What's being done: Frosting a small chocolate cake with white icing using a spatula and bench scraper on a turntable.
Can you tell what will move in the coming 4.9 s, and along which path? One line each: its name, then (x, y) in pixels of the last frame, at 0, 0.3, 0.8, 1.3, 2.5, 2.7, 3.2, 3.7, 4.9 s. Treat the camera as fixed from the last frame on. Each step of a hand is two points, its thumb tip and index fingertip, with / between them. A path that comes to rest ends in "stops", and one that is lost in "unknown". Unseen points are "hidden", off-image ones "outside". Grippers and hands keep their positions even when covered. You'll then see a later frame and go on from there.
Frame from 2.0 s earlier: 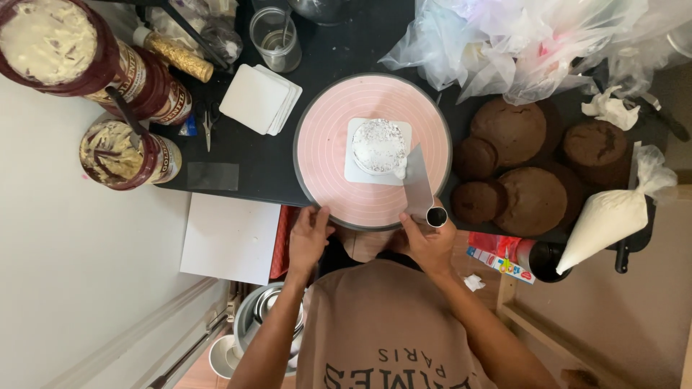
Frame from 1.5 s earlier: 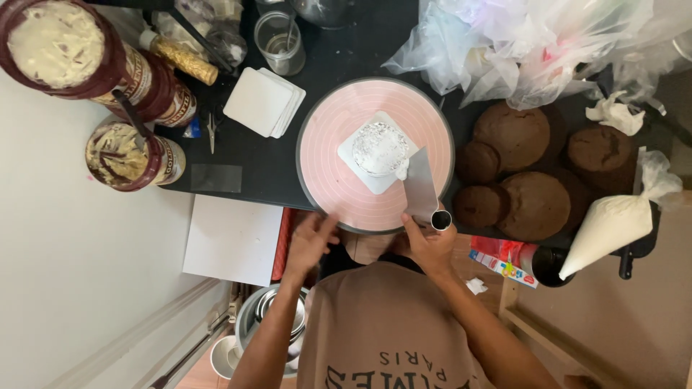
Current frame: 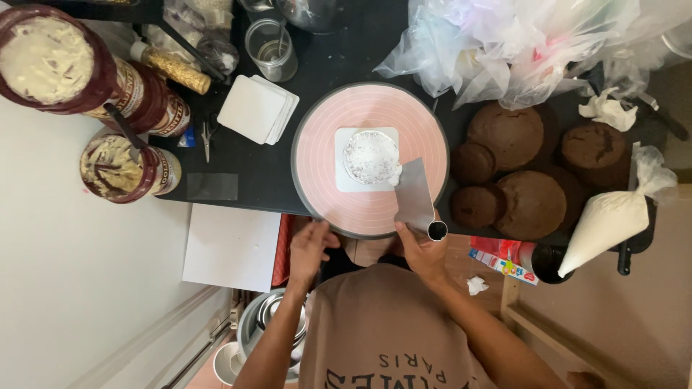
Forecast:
left hand: (323, 222)/(329, 227) (326, 225)/(330, 231) (338, 228)/(331, 244) (344, 192)/(324, 167) (349, 188)/(328, 148) (353, 190)/(328, 154) (346, 193)/(340, 183) (363, 191)/(331, 156) (359, 197)/(330, 168)

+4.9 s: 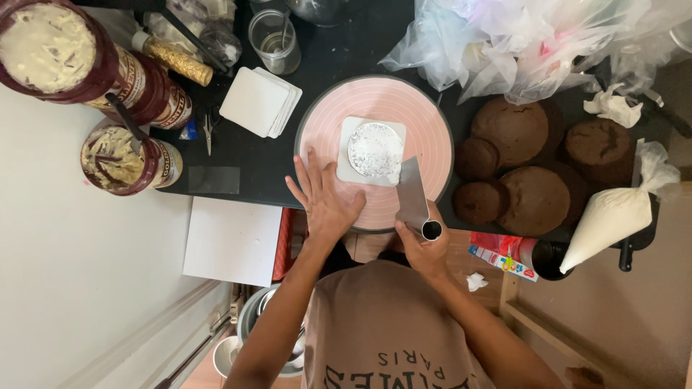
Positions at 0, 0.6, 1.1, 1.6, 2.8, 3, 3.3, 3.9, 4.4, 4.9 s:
left hand: (361, 195)/(333, 165) (365, 198)/(324, 145) (346, 194)/(339, 177) (374, 199)/(331, 155) (349, 195)/(340, 173) (347, 187)/(335, 167) (357, 189)/(329, 138) (343, 192)/(336, 179) (363, 198)/(325, 151) (342, 193)/(329, 174)

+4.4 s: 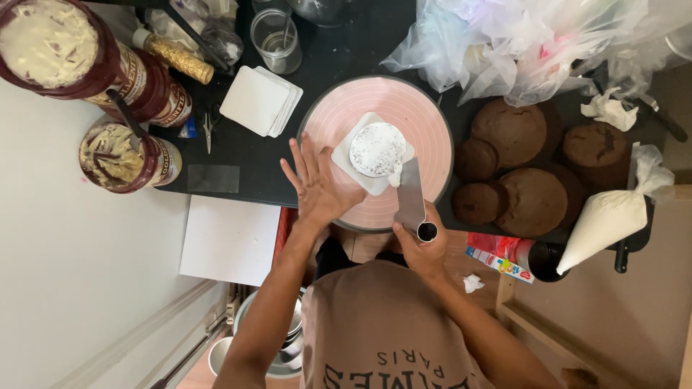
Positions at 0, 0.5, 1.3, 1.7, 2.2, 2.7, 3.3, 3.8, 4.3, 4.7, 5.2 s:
metal bench scraper: (412, 198) (415, 196) (414, 195) (414, 195) (416, 195) (428, 215) (314, 248) (320, 232) (316, 238) (351, 250) (325, 238)
offset spatula with black handle: hidden hidden hidden hidden hidden hidden (450, 135) (445, 154) (484, 181) (437, 218) (444, 173)
left hand: (364, 197)/(326, 150) (343, 192)/(330, 173) (345, 189)/(338, 176) (364, 193)/(337, 156) (370, 210)/(356, 186) (372, 250)/(373, 241) (265, 222)/(298, 206) (277, 201)/(302, 186) (271, 205)/(303, 195) (321, 206)/(350, 216) (290, 206)/(323, 204)
right hand: (395, 224)/(409, 201) (397, 223)/(410, 199) (398, 222)/(411, 199) (399, 221)/(410, 198) (397, 223)/(410, 201) (406, 246)/(411, 237) (451, 210)/(463, 187) (435, 199)/(438, 182) (489, 232)/(485, 219) (457, 240)/(463, 208) (481, 213)/(487, 186)

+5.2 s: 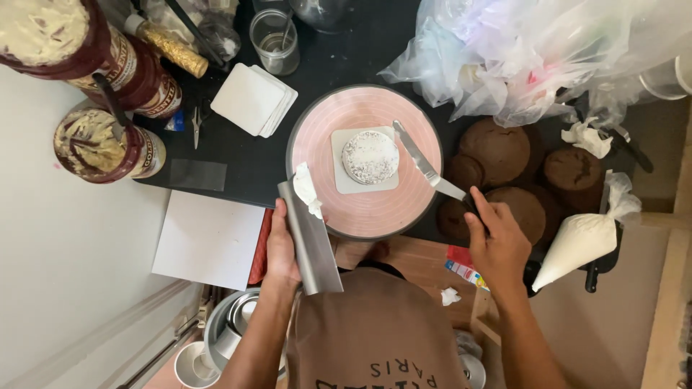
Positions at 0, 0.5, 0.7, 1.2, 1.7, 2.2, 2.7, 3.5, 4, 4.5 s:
metal bench scraper: (311, 234) (322, 232) (317, 229) (343, 238) (320, 231) (316, 218) (331, 223) (334, 226) (307, 209) (335, 222)
offset spatula with black handle: (432, 175) (426, 180) (412, 191) (378, 211) (440, 174) (405, 196) (422, 175) (422, 171) (406, 193) (377, 199)
left hand: (278, 200)/(311, 201) (287, 204)/(312, 200) (280, 199)/(306, 195) (315, 195)/(342, 207) (287, 196)/(318, 194) (280, 191)/(311, 185) (292, 195)/(316, 190) (294, 199)/(320, 194) (264, 187)/(290, 178) (313, 177)/(340, 191)
right hand: (467, 215)/(473, 190) (461, 212)/(464, 189) (452, 220)/(453, 196) (418, 239)/(416, 209) (474, 206)/(476, 182) (452, 217)/(449, 193) (460, 203)/(461, 179) (459, 200)/(457, 178) (450, 206)/(442, 182) (412, 229)/(411, 203)

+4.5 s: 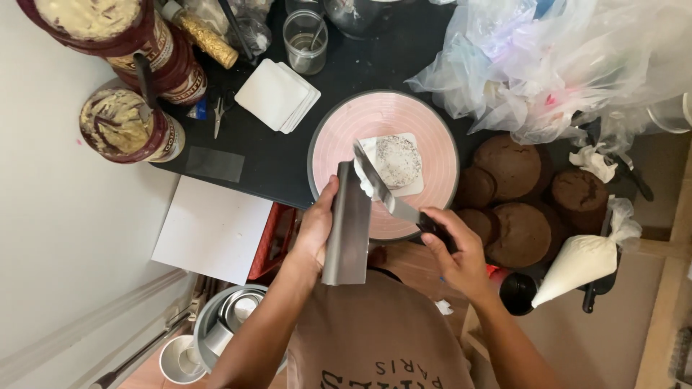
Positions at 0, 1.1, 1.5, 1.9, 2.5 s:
metal bench scraper: (348, 224) (325, 208) (327, 206) (327, 205) (338, 217)
offset spatula with black handle: (394, 204) (441, 164) (445, 170) (467, 170) (408, 194)
left hand: (331, 178)/(356, 194) (290, 176)/(315, 177) (295, 174)/(320, 174) (293, 172)/(316, 175) (314, 175)/(338, 186)
right hand: (426, 236)/(426, 211) (484, 165)/(477, 145) (490, 174)/(483, 150) (515, 177)/(511, 155) (446, 219)/(451, 191)

